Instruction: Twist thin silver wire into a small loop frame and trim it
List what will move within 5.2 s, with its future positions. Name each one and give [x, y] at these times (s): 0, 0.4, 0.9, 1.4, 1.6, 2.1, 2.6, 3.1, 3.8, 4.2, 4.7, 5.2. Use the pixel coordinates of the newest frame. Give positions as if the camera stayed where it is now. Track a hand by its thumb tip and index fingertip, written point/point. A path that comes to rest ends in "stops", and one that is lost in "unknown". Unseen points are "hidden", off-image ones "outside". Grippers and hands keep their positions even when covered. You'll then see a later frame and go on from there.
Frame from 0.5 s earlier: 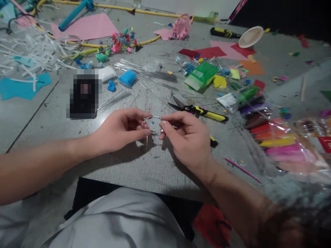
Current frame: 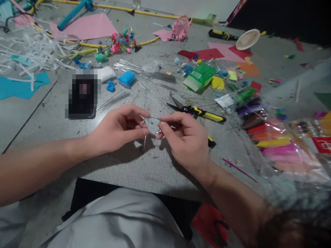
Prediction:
thin silver wire loop: [151, 125] [151, 125] [153, 123] [152, 122] [152, 123] [148, 132] [147, 135] [151, 139] [151, 137] [151, 140] [151, 140] [149, 133]
left hand: [153, 133]/[148, 118] [152, 133]/[148, 116] [153, 131]/[147, 127] [152, 131]/[147, 128] [152, 134]/[148, 131] [151, 141]/[146, 140] [148, 144]/[145, 142] [146, 148]/[146, 145] [153, 139]/[148, 138] [152, 140]/[148, 139] [154, 141]/[148, 139] [154, 134]/[146, 133]
right hand: [159, 124]/[159, 122] [159, 123]/[160, 121] [161, 122]/[164, 122] [160, 122]/[163, 121] [159, 127]/[157, 119] [153, 132]/[148, 129] [153, 131]/[152, 134] [152, 130]/[154, 133] [154, 129]/[152, 133] [152, 131]/[153, 137] [154, 130]/[156, 132] [155, 130]/[150, 127]

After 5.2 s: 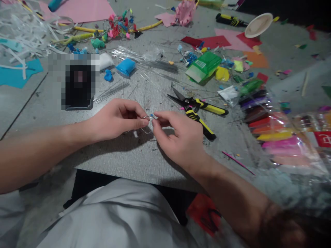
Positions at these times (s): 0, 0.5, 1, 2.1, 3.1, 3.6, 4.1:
right hand: [154, 122]/[149, 118] [150, 122]/[149, 123] [148, 123]/[151, 125] [156, 121]/[161, 112] [152, 120]/[157, 117] [153, 119]/[150, 120] [147, 120]/[151, 125]

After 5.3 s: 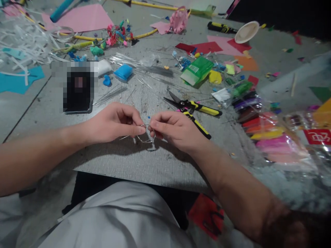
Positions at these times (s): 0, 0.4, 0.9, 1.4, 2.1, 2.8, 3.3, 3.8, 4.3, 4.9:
thin silver wire loop: [146, 134] [143, 126] [144, 126] [150, 133] [144, 132] [145, 127] [142, 131] [140, 135] [145, 122] [144, 124]
left hand: [147, 134]/[141, 133] [146, 126]/[139, 127] [147, 125]/[141, 127] [153, 131]/[142, 131] [147, 132]/[138, 131] [148, 126]/[143, 123] [144, 129]/[138, 134] [146, 132]/[136, 136] [149, 123]/[142, 126] [143, 126]/[142, 127]
right hand: [146, 123]/[151, 131] [148, 122]/[150, 118] [150, 122]/[146, 124] [149, 126]/[153, 137] [148, 128]/[147, 132] [142, 126]/[146, 125] [146, 130]/[143, 136] [143, 133]/[141, 141] [152, 121]/[144, 121] [147, 126]/[145, 125]

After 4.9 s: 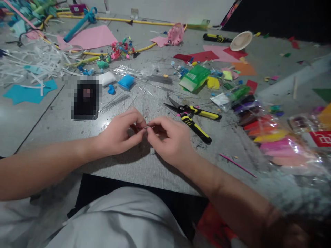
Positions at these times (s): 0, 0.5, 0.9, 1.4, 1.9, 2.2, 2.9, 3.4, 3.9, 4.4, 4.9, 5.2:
thin silver wire loop: [146, 128] [146, 132] [146, 132] [148, 127] [144, 136] [144, 138] [146, 130] [150, 128] [144, 119] [131, 111] [125, 108] [127, 110]
black and yellow snips: [191, 114] [191, 114] [191, 114] [191, 114] [191, 114] [191, 114] [191, 114] [191, 114] [192, 117] [179, 118] [170, 124] [170, 123]
left hand: [144, 130]/[144, 130] [144, 134]/[146, 136] [144, 133]/[145, 135] [150, 129]/[146, 129] [149, 132]/[144, 132] [148, 135]/[144, 136] [150, 127]/[142, 128] [149, 134]/[145, 127] [146, 122]/[144, 120] [138, 115]/[132, 113] [134, 111]/[126, 114] [137, 112]/[128, 114]
right hand: [149, 130]/[146, 129] [149, 134]/[149, 136] [148, 133]/[147, 134] [151, 128]/[148, 125] [148, 133]/[147, 134] [148, 134]/[148, 138] [146, 126]/[148, 126] [151, 120]/[153, 122] [191, 129]/[192, 116] [168, 125]/[168, 120] [168, 132]/[159, 124] [168, 130]/[162, 124]

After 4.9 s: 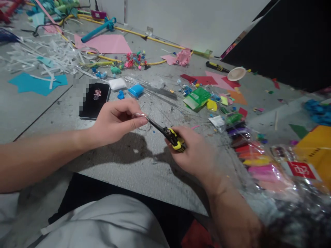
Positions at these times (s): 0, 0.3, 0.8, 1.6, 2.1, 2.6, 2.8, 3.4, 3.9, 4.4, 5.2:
thin silver wire loop: [141, 117] [142, 120] [137, 143] [143, 133] [140, 118] [136, 123] [134, 120] [135, 117] [136, 119] [137, 120] [142, 127]
black and yellow snips: [173, 137] [174, 136] [176, 139] [176, 136] [172, 133] [171, 131] [169, 131] [174, 134] [176, 135] [183, 131] [182, 125]
left hand: [150, 122]/[139, 123] [152, 123]/[141, 123] [145, 134]/[140, 147] [152, 122]/[155, 124] [152, 121]/[152, 117] [146, 123]/[148, 123] [142, 119]/[146, 121] [146, 120]/[146, 126] [151, 125]/[145, 130] [155, 127]/[148, 131] [153, 123]/[146, 127]
right hand: [170, 144]/[164, 135] [171, 142]/[166, 136] [172, 141]/[167, 133] [175, 142]/[169, 131] [172, 140]/[170, 131] [171, 136]/[170, 123] [169, 137]/[167, 125] [175, 140]/[171, 128] [178, 141]/[172, 131] [180, 136]/[178, 130] [154, 135]/[152, 131]

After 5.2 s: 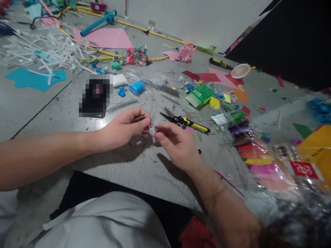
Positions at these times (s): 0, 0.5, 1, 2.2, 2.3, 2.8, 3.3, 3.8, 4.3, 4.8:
thin silver wire loop: [144, 124] [156, 130] [151, 136] [157, 145] stops
left hand: [156, 120]/[148, 124] [156, 132]/[154, 132] [155, 130]/[151, 135] [158, 143]/[156, 141] [156, 144]/[154, 144] [158, 146]/[153, 145] [156, 147]/[153, 146] [155, 146]/[153, 144] [157, 148]/[152, 146] [153, 147]/[152, 145]
right hand: [156, 132]/[154, 129] [161, 130]/[161, 136] [156, 134]/[160, 138] [154, 138]/[157, 139] [154, 139]/[157, 140] [156, 134]/[158, 137] [158, 136]/[156, 136] [154, 141]/[155, 139] [153, 142]/[157, 142] [157, 138]/[158, 137]

